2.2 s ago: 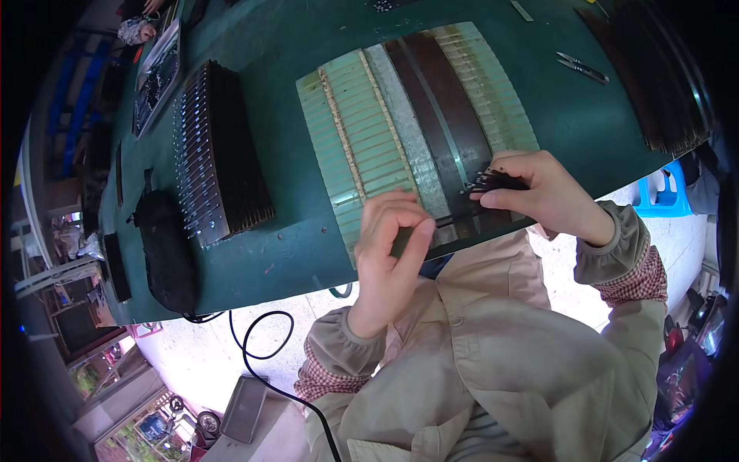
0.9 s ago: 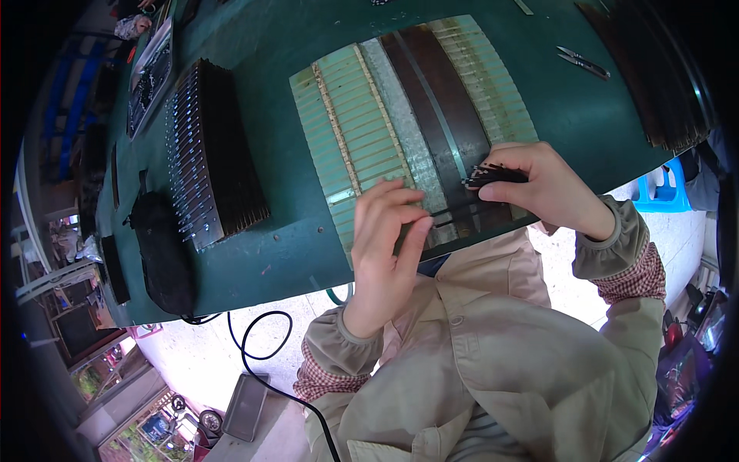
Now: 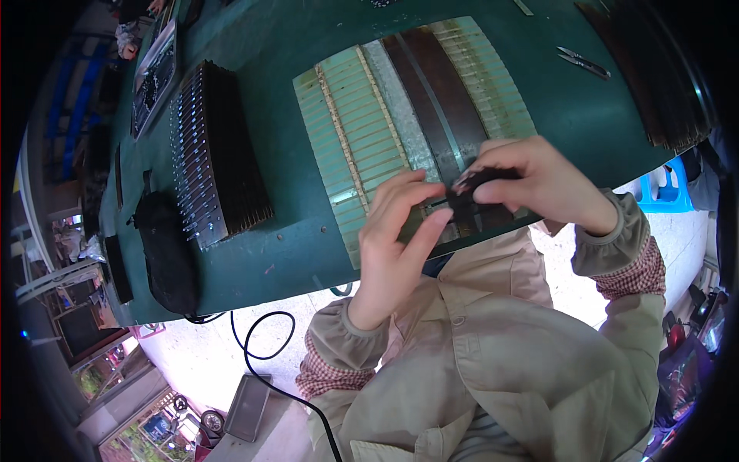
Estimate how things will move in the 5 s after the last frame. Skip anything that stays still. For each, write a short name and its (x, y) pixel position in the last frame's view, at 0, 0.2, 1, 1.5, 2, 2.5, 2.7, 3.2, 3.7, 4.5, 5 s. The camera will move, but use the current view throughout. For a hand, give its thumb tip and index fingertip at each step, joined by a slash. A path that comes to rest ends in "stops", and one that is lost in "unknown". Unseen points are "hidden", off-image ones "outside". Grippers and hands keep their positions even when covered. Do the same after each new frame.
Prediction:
bunch of thin black sticks with white tips: (485, 178) (490, 166) (486, 163) (482, 168) (481, 167) (478, 153) (472, 155) (530, 110) (545, 81) (483, 135) (479, 147)
left hand: (441, 219)/(437, 194) (434, 209)/(430, 196) (396, 214)/(401, 207) (432, 227)/(436, 199) (443, 204)/(440, 188) (398, 205)/(403, 195) (413, 209)/(418, 189) (426, 218)/(426, 187) (411, 199)/(410, 177) (397, 194)/(399, 183) (425, 202)/(430, 174)
right hand: (486, 193)/(476, 181) (480, 189)/(471, 179) (479, 178)/(479, 164) (478, 177)/(478, 162) (471, 185)/(467, 174) (468, 171)/(466, 156) (462, 170)/(461, 153) (513, 119)/(511, 110) (537, 89)/(525, 90) (473, 155)/(469, 142) (474, 157)/(471, 139)

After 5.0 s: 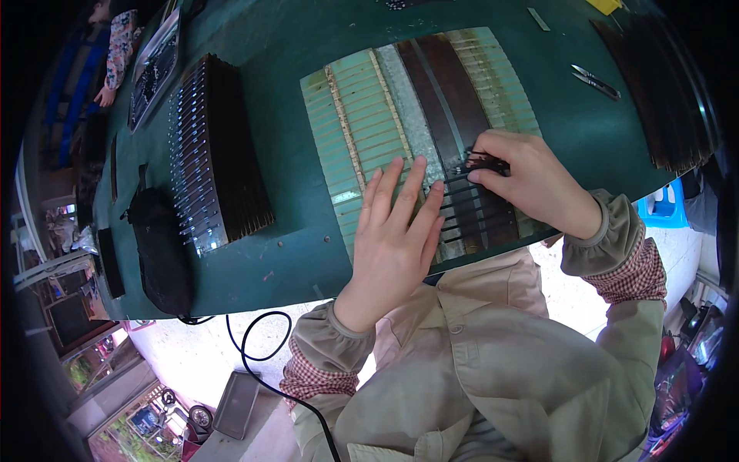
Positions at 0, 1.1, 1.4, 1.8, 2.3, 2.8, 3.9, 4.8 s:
bunch of thin black sticks with white tips: (487, 163) (490, 146) (506, 135) (481, 151) (482, 144) (482, 135) (481, 145) (483, 128)
left hand: (430, 216)/(437, 189) (417, 205)/(421, 181) (425, 211)/(425, 177) (431, 191)/(421, 185) (426, 181)/(419, 179) (401, 192)/(403, 180) (425, 183)/(422, 171) (409, 186)/(410, 158)
right hand: (482, 173)/(480, 155) (481, 160)/(480, 149) (496, 146)/(496, 133) (469, 175)/(468, 168) (469, 166)/(467, 162) (468, 150)/(469, 144) (468, 163)/(477, 152) (470, 145)/(469, 134)

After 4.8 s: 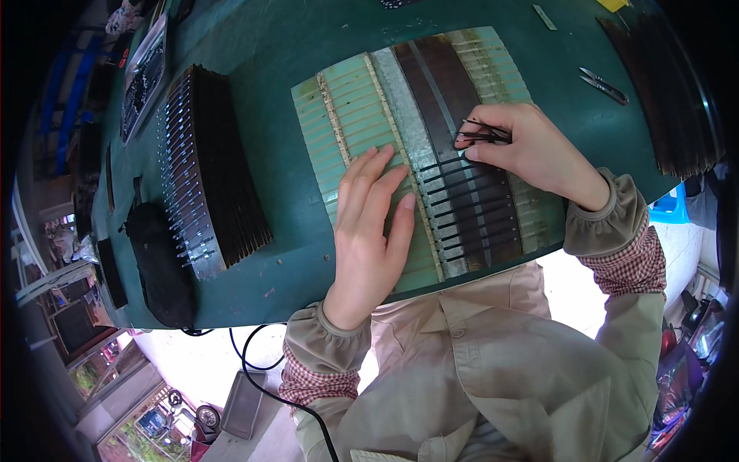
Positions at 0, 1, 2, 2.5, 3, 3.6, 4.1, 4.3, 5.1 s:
bunch of thin black sticks with white tips: (486, 134) (542, 87) (484, 118) (491, 117) (460, 134) (474, 110) (465, 122) (500, 95) (471, 99)
left hand: (407, 198)/(409, 169) (390, 200)/(388, 175) (395, 172)/(394, 159) (406, 187)/(421, 156) (418, 174)/(414, 171) (388, 167)/(387, 155) (405, 176)/(419, 144) (401, 168)/(405, 136) (384, 155)/(384, 141)
right hand: (472, 152)/(471, 140) (535, 98)/(520, 103) (470, 139)/(467, 131) (482, 126)/(477, 114) (462, 161)/(453, 153) (461, 131)/(457, 122) (464, 127)/(471, 116) (482, 115)/(493, 104) (461, 118)/(454, 113)

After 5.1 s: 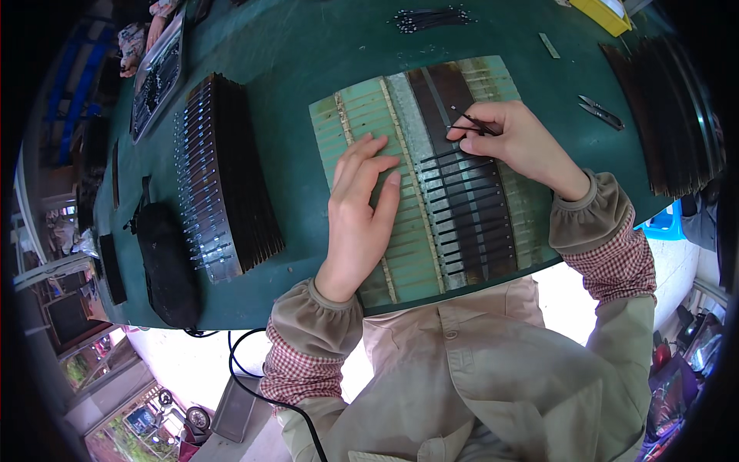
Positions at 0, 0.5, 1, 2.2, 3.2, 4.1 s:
bunch of thin black sticks with white tips: (475, 126) (473, 129) (482, 120) (459, 122) (447, 138) (456, 126)
left hand: (393, 175)/(394, 162) (399, 179)/(405, 160) (404, 176)/(408, 154) (400, 170)/(408, 150) (420, 151)/(411, 157) (403, 166)/(416, 145)
right hand: (465, 143)/(458, 138) (463, 146)/(458, 136) (484, 134)/(473, 128) (453, 135)/(449, 124) (452, 143)/(443, 141) (455, 127)/(448, 116)

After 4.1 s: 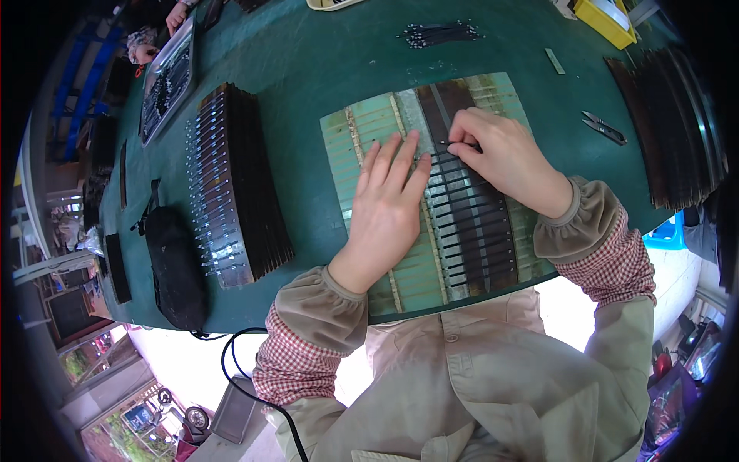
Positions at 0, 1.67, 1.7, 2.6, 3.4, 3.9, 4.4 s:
small bunch of thin black sticks with white tips: hidden hidden hidden (431, 38) (471, 73) (446, 130) (459, 123)
left hand: (410, 183)/(423, 163) (396, 162)/(408, 146) (398, 162)/(409, 146) (402, 160)/(410, 147) (400, 155)/(405, 143) (425, 149)/(420, 148) (419, 157)/(415, 155)
right hand: (461, 146)/(455, 135) (526, 83)/(527, 77) (516, 74)/(516, 65) (446, 31)/(446, 27) (473, 80)/(467, 88) (438, 157)/(443, 153) (448, 145)/(453, 145)

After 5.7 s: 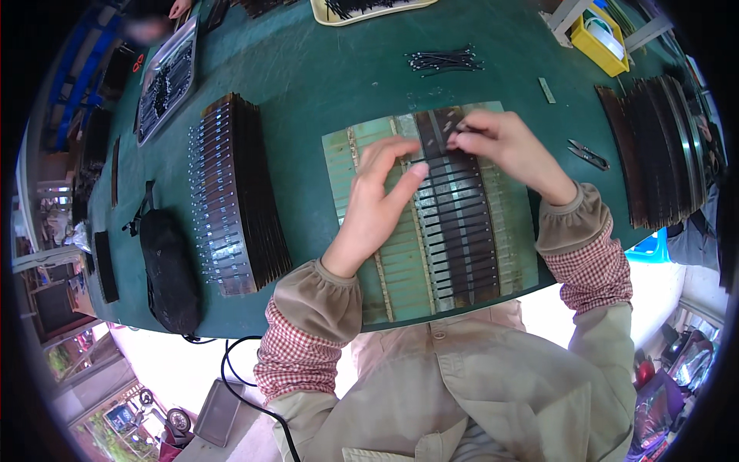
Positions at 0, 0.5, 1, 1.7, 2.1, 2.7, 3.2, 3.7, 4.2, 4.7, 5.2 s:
small bunch of thin black sticks with white tips: (457, 128) (463, 128) (457, 134) (460, 120) (450, 120) (459, 112) (452, 121) (450, 112) (459, 115) (440, 119) (448, 106)
left hand: (412, 171)/(416, 155) (392, 161)/(392, 154) (392, 175)/(410, 154) (392, 152)/(391, 148) (386, 157)/(391, 146) (399, 152)/(407, 135) (401, 149)/(399, 146) (385, 148)/(387, 140) (394, 156)/(405, 135) (402, 146)/(400, 141) (384, 143)/(386, 136)
right hand: (459, 149)/(458, 144) (452, 142)/(450, 134) (454, 142)/(455, 133) (449, 137)/(445, 131) (439, 134)/(438, 125) (465, 126)/(461, 124) (449, 134)/(443, 129) (444, 124)/(441, 118) (458, 115)/(456, 101) (443, 135)/(436, 131) (442, 120)/(438, 116)

